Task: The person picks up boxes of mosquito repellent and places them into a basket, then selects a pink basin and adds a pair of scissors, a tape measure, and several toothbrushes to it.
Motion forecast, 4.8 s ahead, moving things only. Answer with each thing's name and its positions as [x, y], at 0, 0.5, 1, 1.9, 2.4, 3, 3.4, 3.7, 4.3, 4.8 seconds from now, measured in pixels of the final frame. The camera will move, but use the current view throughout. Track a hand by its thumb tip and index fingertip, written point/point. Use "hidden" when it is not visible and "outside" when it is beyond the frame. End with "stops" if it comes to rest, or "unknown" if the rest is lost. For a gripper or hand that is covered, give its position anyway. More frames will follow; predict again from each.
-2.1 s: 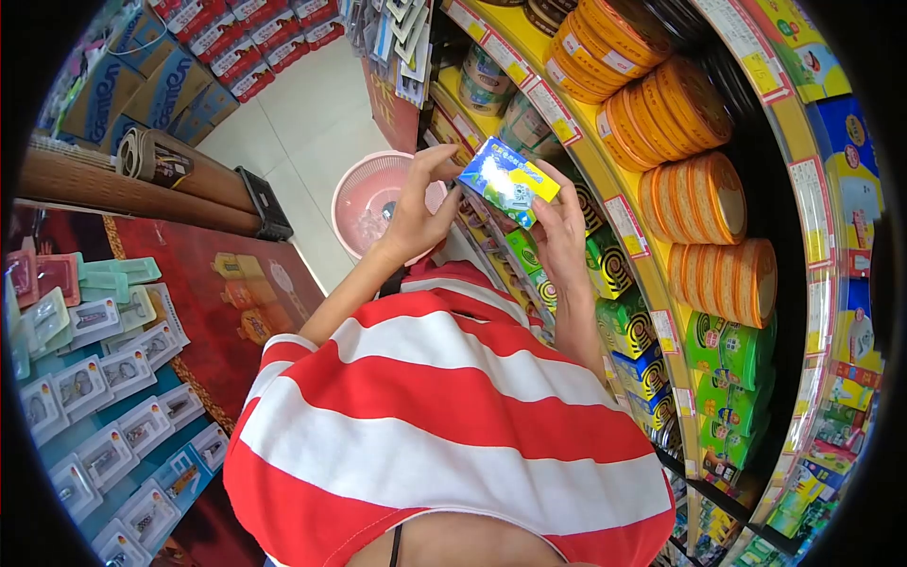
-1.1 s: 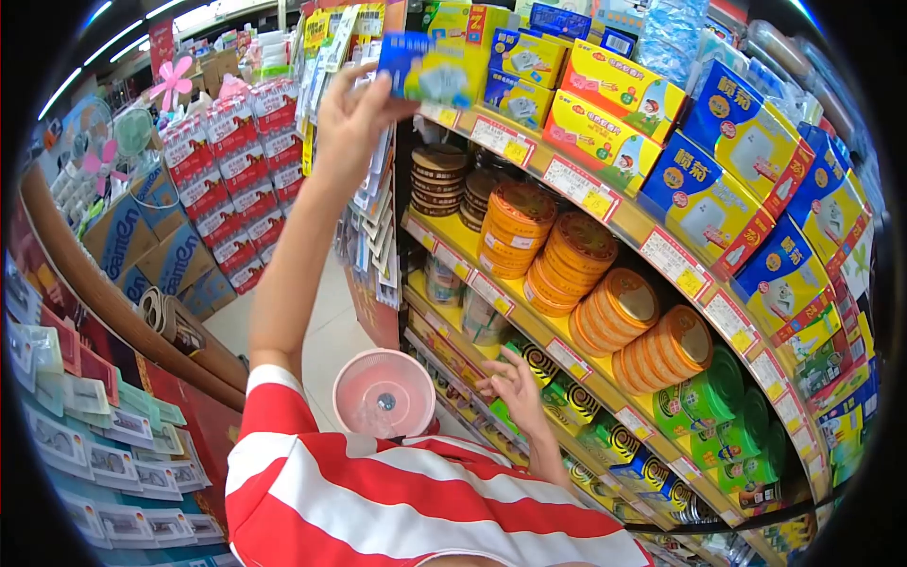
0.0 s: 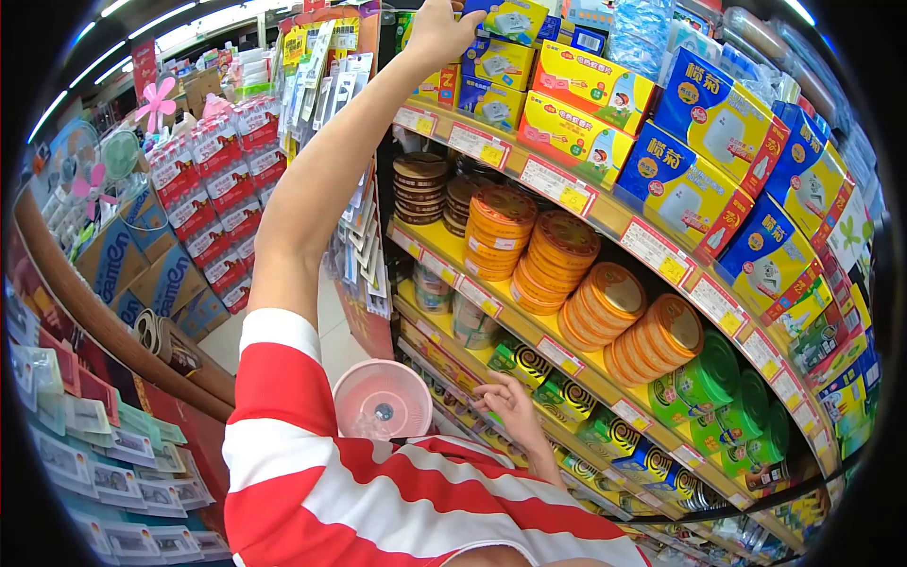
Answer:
blue and yellow mosquito repellent box: [505, 17] [508, 19] [522, 13] [524, 18] [527, 21] [524, 27] hidden hidden hidden hidden
pink plastic basket: [383, 404] [383, 404] [383, 404] [383, 404] [383, 404] [383, 404] [383, 404] [383, 404] [389, 395] [414, 402]
left hand: [482, 12]/outside [488, 30]/outside [486, 15]/outside [520, 19]/outside stops

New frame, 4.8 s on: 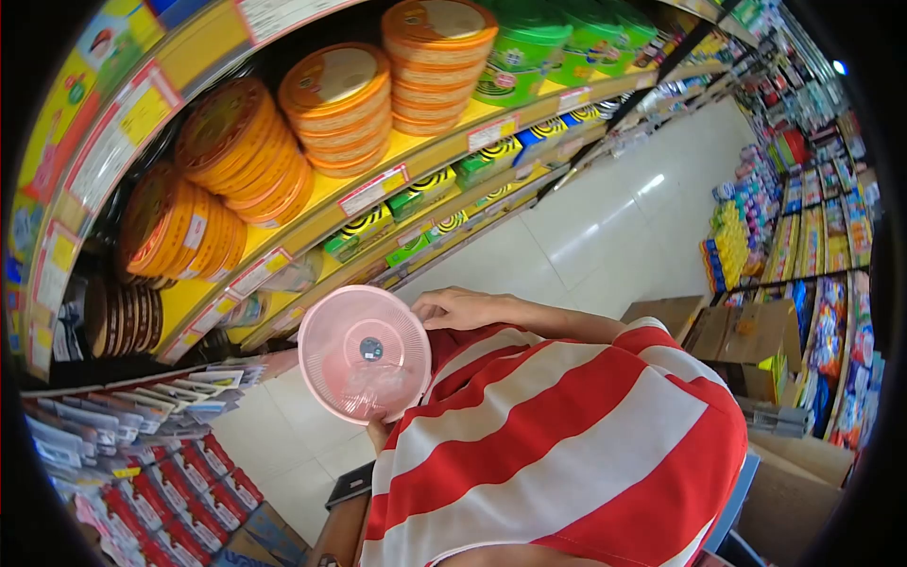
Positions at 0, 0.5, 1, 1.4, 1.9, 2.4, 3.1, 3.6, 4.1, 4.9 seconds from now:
pink plastic basket: [364, 353] [428, 306] [566, 235] [653, 210] [693, 169] [714, 166] [743, 160] [746, 143] [747, 131] [757, 129]
left hand: [380, 413]/[383, 412] [419, 373]/[425, 366] [528, 283]/[522, 273] [613, 221]/[606, 207] [703, 121]/[700, 106] [733, 141]/[734, 133] [750, 137]/[750, 128] [756, 124]/[756, 117] [755, 113]/[755, 107] [760, 110]/[759, 104]
right hand: [427, 327]/[416, 311] [491, 302]/[482, 285] [619, 242]/[626, 226] [693, 246]/[694, 243] [729, 209]/[727, 207] [742, 199]/[739, 202] [764, 185]/[762, 186] [768, 165]/[767, 166] [768, 151]/[766, 150] [772, 144]/[771, 142]

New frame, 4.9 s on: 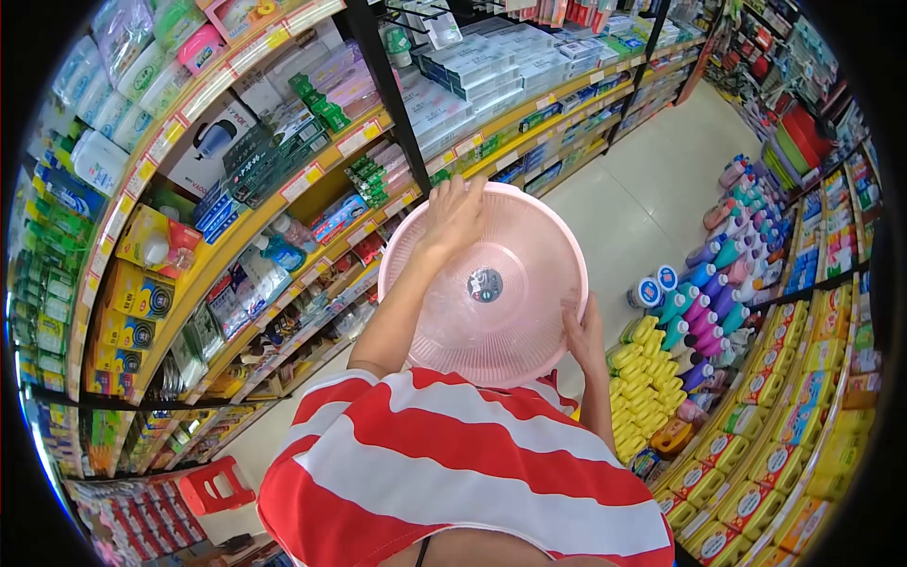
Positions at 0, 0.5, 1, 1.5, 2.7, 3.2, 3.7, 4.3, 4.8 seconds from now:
pink plastic basket: [483, 285] [552, 215] [579, 151] [615, 131] [601, 88] [586, 79] [596, 84] [591, 85] [589, 88]
packaged red scissors: hidden hidden outside outside outside outside outside outside [564, 5]
left hand: [484, 209]/[481, 182] [558, 152]/[557, 128] [578, 102]/[576, 83] [597, 85]/[590, 70] [571, 51]/[560, 40] [547, 54]/[533, 44] [556, 66]/[543, 56] [551, 63]/[538, 54] [545, 63]/[532, 56]
right hand: [571, 309]/[575, 296] [625, 248]/[627, 237] [643, 180]/[644, 174] [668, 142]/[664, 134] [635, 84]/[627, 76] [573, 26]/[564, 19] [536, 16]/[530, 6] [534, 11]/[533, 10] [568, 12]/[564, 11]

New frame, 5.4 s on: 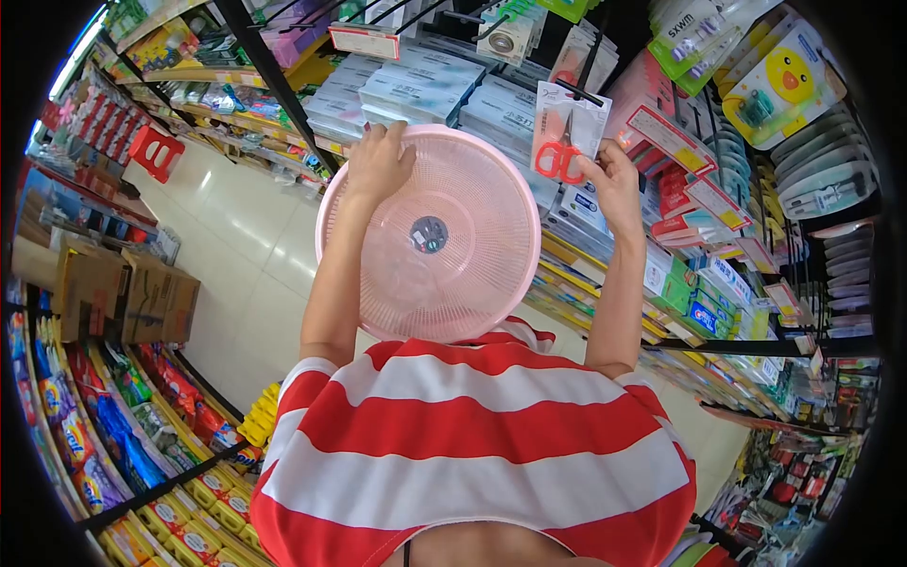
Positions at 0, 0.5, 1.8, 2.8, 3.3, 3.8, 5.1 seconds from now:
packaged red scissors: [568, 135] [562, 141] [440, 255] [433, 254] [438, 253] hidden hidden
packaged red scissors: [582, 61] [582, 61] [582, 73] [585, 102] [577, 114] [572, 113] [444, 256]
right hand: [578, 159]/[580, 150] [576, 166]/[577, 153] [569, 114]/[598, 96] [595, 122]/[601, 107] [585, 134]/[590, 119] [578, 125]/[584, 99] [468, 217]/[463, 196]

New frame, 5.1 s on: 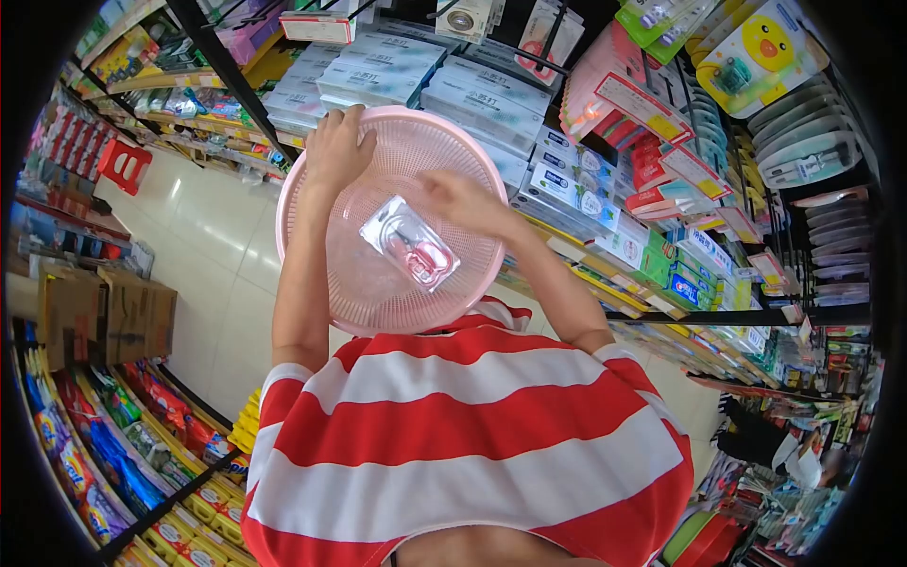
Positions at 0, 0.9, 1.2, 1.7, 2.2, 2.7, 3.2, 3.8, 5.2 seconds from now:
pink plastic basket: [393, 221] [388, 224] [389, 224] [394, 223] [393, 223] [371, 227] [359, 230] stops
packaged red scissors: [547, 41] [548, 52] [543, 90] [539, 127] [416, 242] [383, 259] [373, 259] stops
tape measure in green and white pack: [463, 16] [463, 16] [463, 16] [463, 16] [463, 16] [463, 16] [463, 13] [454, 17] [378, 148]
left hand: [369, 133]/[359, 108] [360, 137]/[348, 113] [363, 134]/[352, 111] [371, 136]/[361, 112] [367, 134]/[359, 111] [339, 142]/[327, 120] [317, 148]/[305, 125] stops
right hand: [433, 201]/[426, 180] [554, 47]/[564, 48] [558, 76]/[567, 71] [554, 109]/[553, 87] [414, 221]/[409, 191] [468, 83]/[488, 56] [470, 37]/[496, 26] [462, 25]/[475, 19] [397, 142]/[387, 127]

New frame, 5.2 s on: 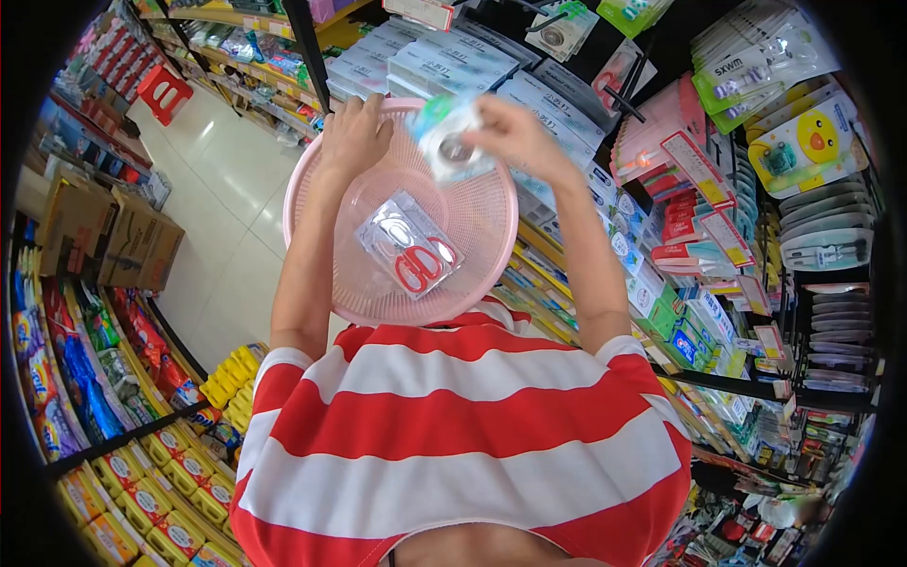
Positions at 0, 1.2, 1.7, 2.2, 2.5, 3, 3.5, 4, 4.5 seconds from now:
tape measure in green and white pack: [453, 139] hidden [406, 230] [405, 232] [407, 234] [418, 242] [414, 239] stops
tape measure in green and white pack: [560, 31] [558, 28] [551, 37] [540, 49] [524, 58] [418, 210] [422, 218] [416, 218] [425, 216]
tape measure in green and white pack: hidden hidden hidden hidden [565, 25] [565, 25] [564, 29] [562, 33] [546, 44]
right hand: [467, 139]/[460, 122] [555, 41]/[576, 44] [564, 43]/[572, 41] [560, 57]/[563, 48] [546, 67]/[548, 57] [441, 189]/[429, 175] [566, 51]/[587, 45] [573, 31]/[577, 27] [559, 39]/[563, 27]

